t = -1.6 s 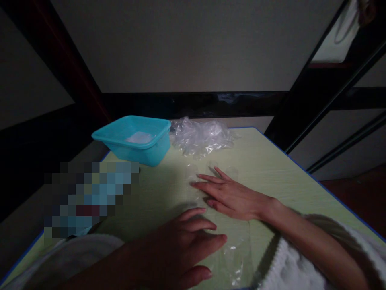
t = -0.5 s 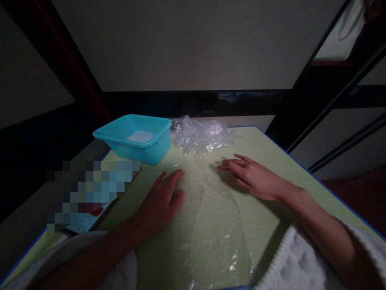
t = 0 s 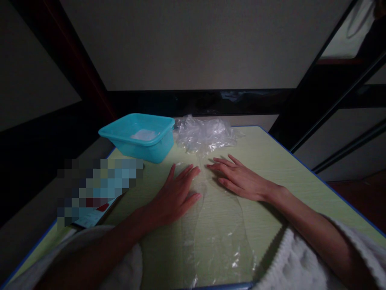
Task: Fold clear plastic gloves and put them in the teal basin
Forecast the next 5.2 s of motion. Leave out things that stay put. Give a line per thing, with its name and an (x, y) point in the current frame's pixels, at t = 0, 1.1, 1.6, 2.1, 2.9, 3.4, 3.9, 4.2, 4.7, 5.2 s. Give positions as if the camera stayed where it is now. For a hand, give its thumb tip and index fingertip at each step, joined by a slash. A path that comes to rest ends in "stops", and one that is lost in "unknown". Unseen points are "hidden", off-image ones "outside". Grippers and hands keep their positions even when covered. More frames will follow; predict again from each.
clear plastic glove: (214, 223) (213, 222) (213, 223) (213, 221) (208, 216) (208, 214) (210, 202) (211, 202) (214, 207) (213, 209)
left hand: (196, 193)/(201, 173) (198, 202)/(207, 178) (198, 202)/(208, 179) (184, 194)/(198, 181) (186, 196)/(197, 186) (181, 199)/(198, 187) (178, 219)/(196, 195) (191, 204)/(195, 205) (183, 202)/(195, 202) (188, 206)/(196, 205)
right hand: (218, 181)/(208, 170) (217, 181)/(207, 171) (217, 180)/(206, 168) (225, 195)/(231, 202) (233, 257)/(235, 257) (241, 241)/(240, 248) (241, 218)/(244, 222) (242, 223)/(242, 225) (244, 209)/(233, 197) (233, 201)/(234, 205)

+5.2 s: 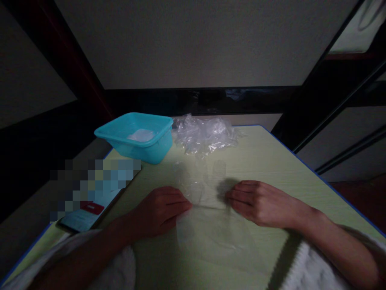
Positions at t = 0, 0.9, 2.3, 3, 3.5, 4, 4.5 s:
clear plastic glove: (211, 214) (212, 217) (204, 200) (202, 192) stops
left hand: (185, 211)/(194, 210) (190, 213)/(206, 204) (188, 200)/(191, 211) (186, 199)/(183, 175) (182, 219)/(173, 167) (181, 209)/(169, 165) (181, 212)/(171, 166)
right hand: (232, 206)/(234, 210) (232, 204)/(232, 210) (226, 199)/(231, 205) (224, 191)/(223, 179) (227, 202)/(223, 174) (230, 200)/(224, 173) (230, 199)/(225, 173)

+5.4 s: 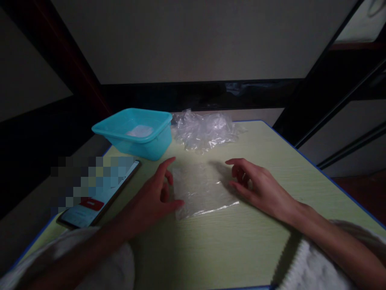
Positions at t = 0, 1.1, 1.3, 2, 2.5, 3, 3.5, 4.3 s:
clear plastic glove: (203, 189) (203, 187) (203, 187) (205, 186) (205, 186) (204, 186) (204, 186) (216, 205)
left hand: (181, 199)/(177, 162) (204, 244)/(206, 193) (203, 244)/(208, 196) (200, 237)/(208, 197) (195, 220)/(202, 194) (195, 218)/(201, 195) (186, 204)/(198, 196) (176, 181)/(176, 188)
right hand: (230, 183)/(223, 169) (214, 242)/(205, 185) (216, 241)/(206, 184) (227, 215)/(214, 191) (229, 205)/(224, 205) (227, 199)/(229, 203) (234, 192)/(226, 192) (251, 174)/(254, 176)

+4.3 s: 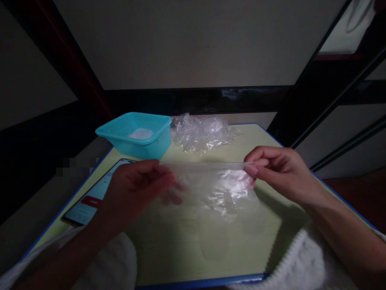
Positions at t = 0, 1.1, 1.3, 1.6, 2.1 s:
clear plastic glove: (211, 197) (201, 198) (201, 198) (202, 198) (198, 201)
left hand: (176, 177)/(176, 184) (184, 178)/(177, 185) (186, 180)/(179, 185) (183, 192)/(180, 183) (181, 179)/(176, 164)
right hand: (241, 170)/(244, 172) (220, 176)/(225, 170) (220, 175)/(225, 170) (222, 177)/(228, 171) (226, 203)/(235, 192)

